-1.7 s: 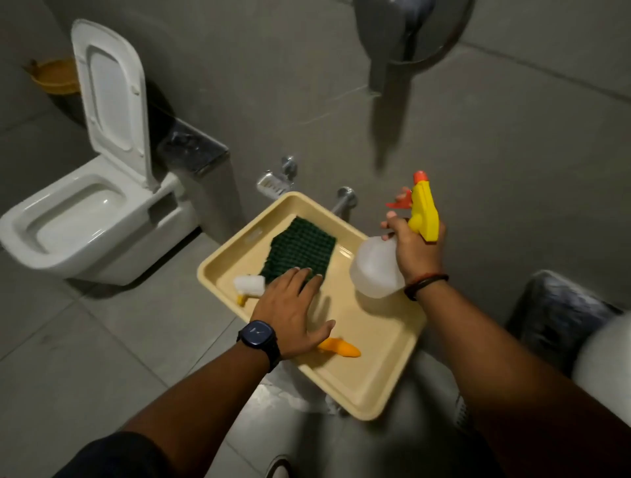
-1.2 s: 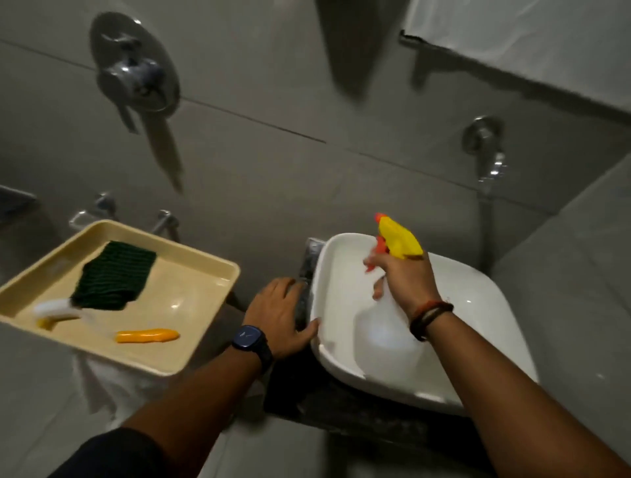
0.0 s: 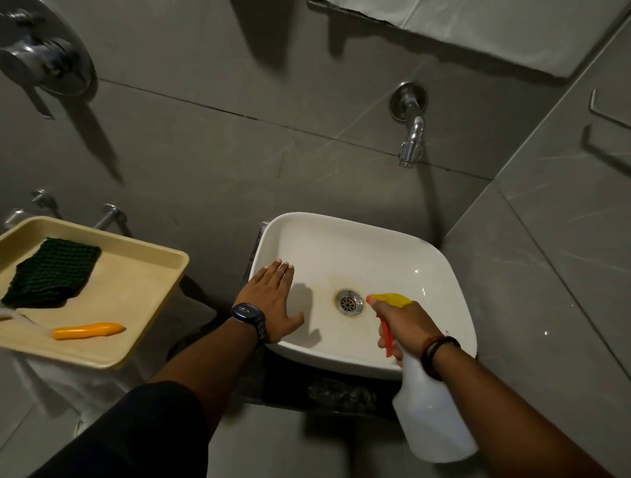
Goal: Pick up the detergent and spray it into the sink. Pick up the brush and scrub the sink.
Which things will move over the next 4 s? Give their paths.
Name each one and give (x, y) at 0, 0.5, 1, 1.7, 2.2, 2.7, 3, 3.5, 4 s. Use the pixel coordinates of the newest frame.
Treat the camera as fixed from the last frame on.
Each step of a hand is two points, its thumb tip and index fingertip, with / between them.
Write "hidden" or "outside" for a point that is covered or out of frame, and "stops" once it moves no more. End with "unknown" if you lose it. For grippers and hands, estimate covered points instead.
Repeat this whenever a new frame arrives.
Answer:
white spray bottle with yellow trigger head: (422, 386) (455, 383) (441, 383) (409, 340) (164, 254) (119, 261) (110, 259) (118, 261) (118, 261)
white scrub brush with orange handle: (47, 331) (47, 331) (47, 331) (47, 331) (47, 331) (47, 331) (47, 331) (42, 322) (164, 273)
left hand: (305, 307)/(292, 260) (304, 310)/(293, 265) (304, 311)/(294, 266) (304, 310)/(293, 267) (62, 287)/(42, 276) (29, 302)/outside (31, 301)/(5, 284) (12, 307)/outside (128, 269)/(109, 240)
right hand: (369, 300)/(371, 321) (412, 291)/(414, 316) (400, 294)/(395, 304) (386, 254)/(380, 244) (141, 183)/(130, 181) (90, 221)/(105, 219) (80, 252)/(113, 243) (62, 323)/(74, 316) (166, 273)/(207, 306)

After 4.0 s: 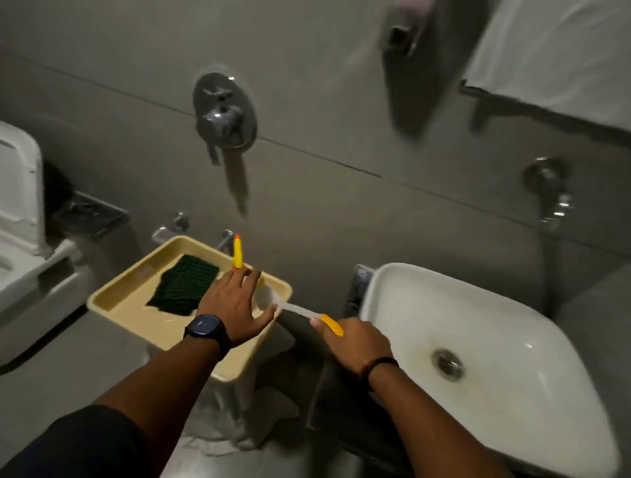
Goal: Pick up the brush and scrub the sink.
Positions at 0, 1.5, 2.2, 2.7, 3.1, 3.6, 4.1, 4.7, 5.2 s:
white scrub brush with orange handle: (308, 313) (523, 425) (489, 364) (507, 433) (467, 391) (514, 388) (493, 427) (497, 373) (492, 410)
left hand: (275, 303)/(259, 274) (413, 353)/(403, 303) stops
right hand: (313, 315)/(335, 349) (522, 417)/(542, 452) (487, 360)/(491, 384) (506, 424)/(534, 466) (468, 380)/(486, 415) (511, 379)/(518, 410) (497, 416)/(524, 458) (500, 368)/(504, 398) (496, 401)/(516, 438)

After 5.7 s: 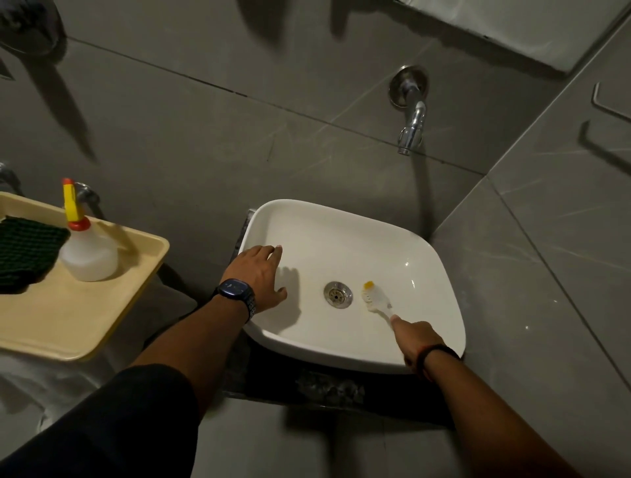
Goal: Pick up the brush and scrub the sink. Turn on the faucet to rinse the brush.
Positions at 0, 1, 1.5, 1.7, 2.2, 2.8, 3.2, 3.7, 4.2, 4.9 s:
white scrub brush with orange handle: (392, 317) (433, 264) (435, 237) (429, 235) (454, 235) (462, 225) (444, 220) (448, 226) (459, 228) (453, 234)
left hand: (289, 286)/(280, 241) (399, 145)/(381, 142) (403, 130)/(418, 141) (404, 127)/(422, 139) (429, 122)/(422, 127) (428, 125)/(422, 134) (428, 126)/(421, 135) (425, 133)/(404, 124) (427, 136)/(426, 90) (427, 136)/(424, 89)
right hand: (391, 312)/(397, 339) (438, 263)/(453, 301) (442, 235)/(452, 273) (435, 234)/(443, 269) (464, 238)/(478, 276) (469, 228)/(485, 264) (448, 221)/(475, 251) (454, 225)/(471, 262) (470, 229)/(483, 270) (464, 239)/(479, 275)

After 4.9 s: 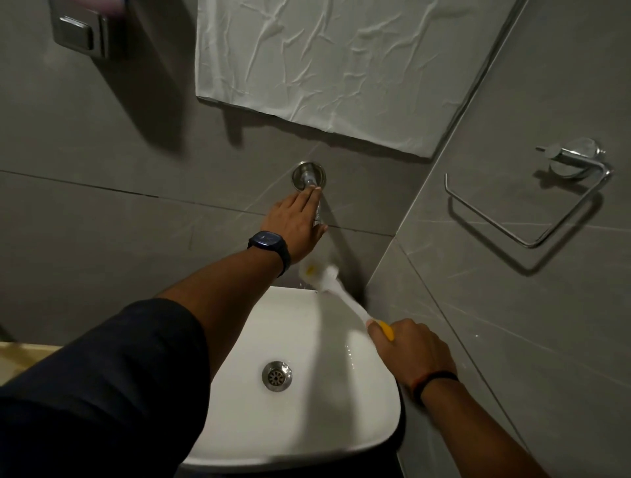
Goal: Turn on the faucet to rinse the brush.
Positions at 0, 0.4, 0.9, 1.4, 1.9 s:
white scrub brush with orange handle: (361, 312) (357, 321) (195, 345) outside outside
left hand: (326, 224)/(316, 186) (328, 228)/(317, 186) (113, 281)/(84, 260) outside outside
right hand: (369, 318)/(389, 348) (369, 326)/(388, 357) (204, 357)/(234, 385) outside outside

